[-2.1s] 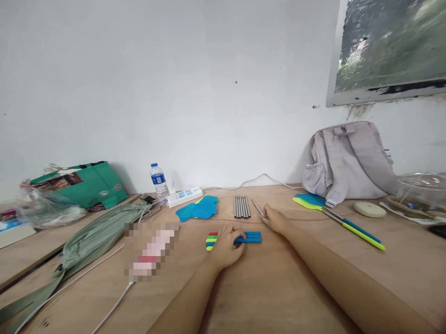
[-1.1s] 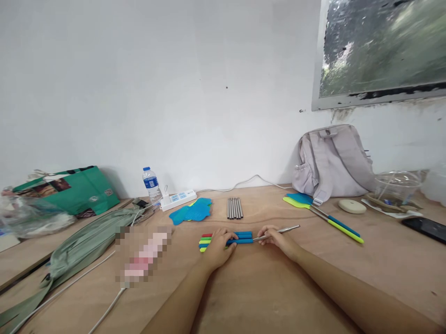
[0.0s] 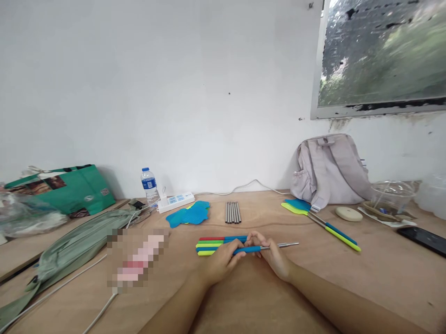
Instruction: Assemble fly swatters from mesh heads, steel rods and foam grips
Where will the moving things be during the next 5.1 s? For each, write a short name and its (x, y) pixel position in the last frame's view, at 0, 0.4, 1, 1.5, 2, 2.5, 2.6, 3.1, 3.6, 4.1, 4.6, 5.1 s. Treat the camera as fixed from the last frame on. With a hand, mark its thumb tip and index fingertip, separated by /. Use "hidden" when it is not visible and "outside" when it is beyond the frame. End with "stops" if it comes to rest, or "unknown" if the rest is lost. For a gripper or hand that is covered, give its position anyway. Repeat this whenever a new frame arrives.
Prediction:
telescopic steel rod: (279, 246) (283, 251) (289, 224) (280, 222) (269, 248) (279, 239) (278, 240) (280, 242) (277, 239) (276, 243) (277, 249) (276, 245)
blue foam grip: (247, 250) (256, 256) (287, 248) (308, 258) (305, 252) (311, 245) (312, 247) (312, 243) (314, 242) (313, 244) (316, 253) (313, 249)
blue mesh swatter head: (196, 216) (196, 216) (196, 216) (198, 216) (201, 220) (183, 214) (172, 214) (227, 227) (234, 233) stops
left hand: (244, 253)/(246, 255) (251, 261)/(251, 263) (194, 223)/(198, 216) (192, 225)/(200, 216) (203, 229)/(202, 216) (175, 221)/(179, 221) (171, 223)/(173, 222) (222, 227)/(221, 225) (230, 227)/(231, 227) (232, 229)/(233, 229) (237, 236)/(232, 231) (238, 234)/(233, 233)
right hand: (262, 241)/(250, 243) (263, 247)/(252, 252) (280, 218)/(282, 231) (276, 224)/(274, 228) (263, 250)/(254, 245) (270, 238)/(265, 239) (270, 238)/(264, 239) (267, 241)/(261, 240) (266, 239)/(261, 240) (263, 243)/(256, 242) (263, 248)/(257, 253) (267, 247)/(261, 245)

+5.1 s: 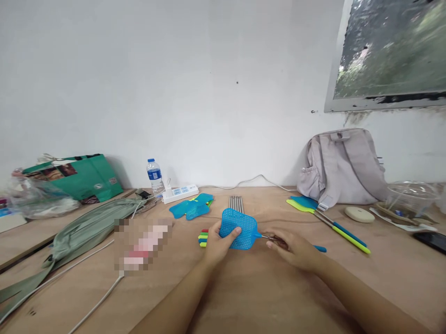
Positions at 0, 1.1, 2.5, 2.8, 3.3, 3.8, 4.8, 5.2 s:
telescopic steel rod: (279, 241) (281, 240) (272, 248) (272, 247) (262, 232) (260, 226) (247, 221) (247, 218)
blue foam grip: (318, 249) (323, 248) (313, 262) (312, 259) (309, 241) (311, 230) hidden hidden
blue mesh swatter head: (239, 229) (238, 231) (227, 229) (224, 228) (206, 222) (197, 218) (154, 216) (140, 218)
left hand: (240, 229)/(235, 227) (242, 231)/(233, 222) (252, 243)/(258, 237) (246, 242)/(253, 240) (231, 229)/(234, 230) (220, 224)/(224, 225) (225, 222)/(225, 223) (211, 218)/(208, 220)
right hand: (269, 243)/(263, 241) (269, 238)/(266, 241) (264, 251)/(255, 240) (261, 248)/(253, 239) (264, 237)/(258, 233) (271, 231)/(266, 229) (276, 228)/(276, 231) (294, 220)/(298, 225)

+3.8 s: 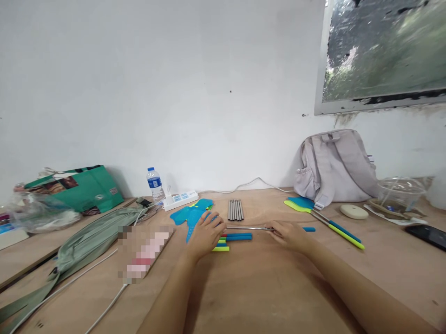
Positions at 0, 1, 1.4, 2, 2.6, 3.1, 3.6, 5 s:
telescopic steel rod: (259, 228) (247, 224) (246, 221) (252, 220) (252, 223) (252, 224) (255, 225) (286, 215)
blue foam grip: (308, 229) hidden hidden hidden hidden hidden hidden (396, 218)
blue mesh swatter head: (198, 224) (157, 223) (143, 226) (139, 229) (136, 227) (135, 228) (140, 228) (189, 216)
left hand: (221, 228)/(224, 229) (226, 226)/(225, 227) (211, 223)/(209, 225) (198, 224)/(196, 225) (194, 225)/(193, 226) (192, 227)/(192, 228) (196, 226)/(195, 228) (181, 216)/(176, 210)
right hand: (270, 233)/(266, 230) (275, 230)/(275, 232) (291, 220)/(296, 225) (309, 217)/(314, 220) (323, 221)/(323, 219) (325, 223)/(329, 223) (327, 223)/(332, 225) (336, 216)/(347, 219)

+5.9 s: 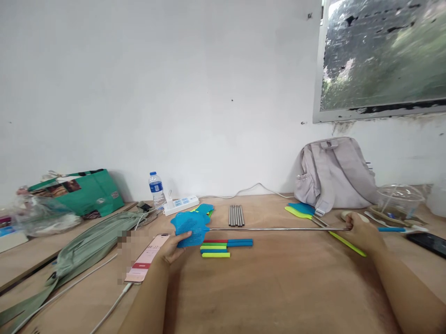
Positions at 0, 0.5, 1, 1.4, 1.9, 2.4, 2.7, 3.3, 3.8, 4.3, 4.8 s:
telescopic steel rod: (289, 229) (286, 227) (289, 227) (288, 225) (288, 226) (287, 226) (275, 225) (274, 229) (274, 240) (270, 238) (264, 227)
blue foam grip: (393, 230) (390, 225) (393, 228) (395, 228) (390, 225) (386, 228) (350, 228) (342, 233) (325, 248) (317, 247) (302, 229)
blue mesh swatter head: (190, 228) (184, 230) (187, 228) (184, 226) (184, 228) (184, 227) (200, 225) (208, 227) (225, 230) (218, 229) (211, 225)
left hand: (193, 233)/(192, 219) (186, 232)/(184, 223) (190, 230)/(188, 221) (188, 228)/(186, 219) (188, 231)/(186, 222) (190, 228)/(187, 218) (203, 224)/(201, 217) (210, 227)/(206, 220) (228, 232)/(225, 225) (220, 232)/(218, 225) (215, 226)/(212, 218)
right hand: (335, 229)/(350, 226) (324, 230)/(339, 225) (329, 218)/(333, 222) (331, 215)/(337, 220) (323, 221)/(329, 224) (318, 221)/(322, 224) (299, 222)/(297, 223) (286, 235)/(284, 227) (272, 252)/(271, 234) (278, 246)/(274, 241) (294, 229)/(303, 236)

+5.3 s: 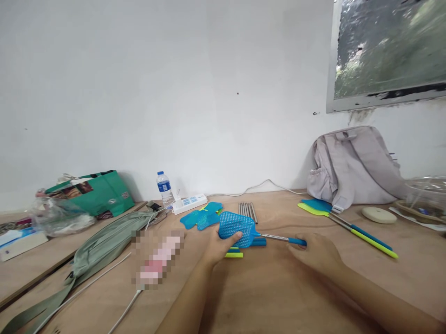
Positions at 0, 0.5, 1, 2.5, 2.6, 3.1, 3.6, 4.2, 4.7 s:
telescopic steel rod: (275, 238) (263, 237) (305, 203) (337, 217) stops
blue foam grip: (301, 242) (288, 244) (332, 217) (368, 235) stops
blue mesh swatter head: (237, 229) (228, 229) (276, 187) (314, 203) stops
telescopic steel rod: (255, 212) (255, 212) (255, 212) (255, 212) (255, 212) (257, 213) (264, 216) (284, 207) (299, 237)
left hand: (242, 233)/(236, 227) (230, 230)/(225, 222) (208, 230)/(208, 223) (216, 230)/(216, 225) (216, 230)/(215, 225) (218, 226)/(222, 225) (249, 242)/(254, 238) (253, 245)/(261, 240) (251, 247)/(259, 243)
right hand: (291, 245)/(297, 253) (285, 248)/(281, 242) (322, 216)/(320, 216) (280, 238)/(275, 236) (274, 233)/(266, 227) (263, 227)/(259, 226) (269, 225)/(269, 224) (296, 217)/(290, 214) (280, 239)/(281, 240)

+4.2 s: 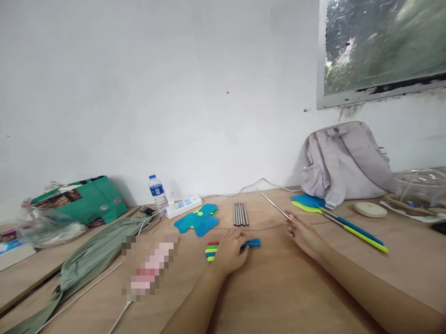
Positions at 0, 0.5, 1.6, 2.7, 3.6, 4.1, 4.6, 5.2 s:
telescopic steel rod: (277, 207) (290, 238) (297, 237) (310, 258) (311, 242) (311, 235) (295, 204) (275, 166)
blue foam grip: (248, 244) (249, 246) (260, 245) (284, 273) (281, 243) (280, 231) (283, 220) (287, 202)
blue mesh swatter head: (206, 225) (206, 225) (206, 225) (206, 225) (206, 225) (210, 223) (209, 218) (226, 179)
left hand: (247, 247)/(255, 241) (245, 249)/(253, 245) (260, 248)/(263, 243) (282, 277)/(288, 271) (194, 223)/(193, 217) (204, 220)/(198, 215) (212, 221)/(201, 214) (225, 188)/(227, 187)
right hand: (289, 216)/(284, 213) (274, 240)/(275, 240) (284, 233)/(280, 234) (283, 255)/(281, 267) unknown

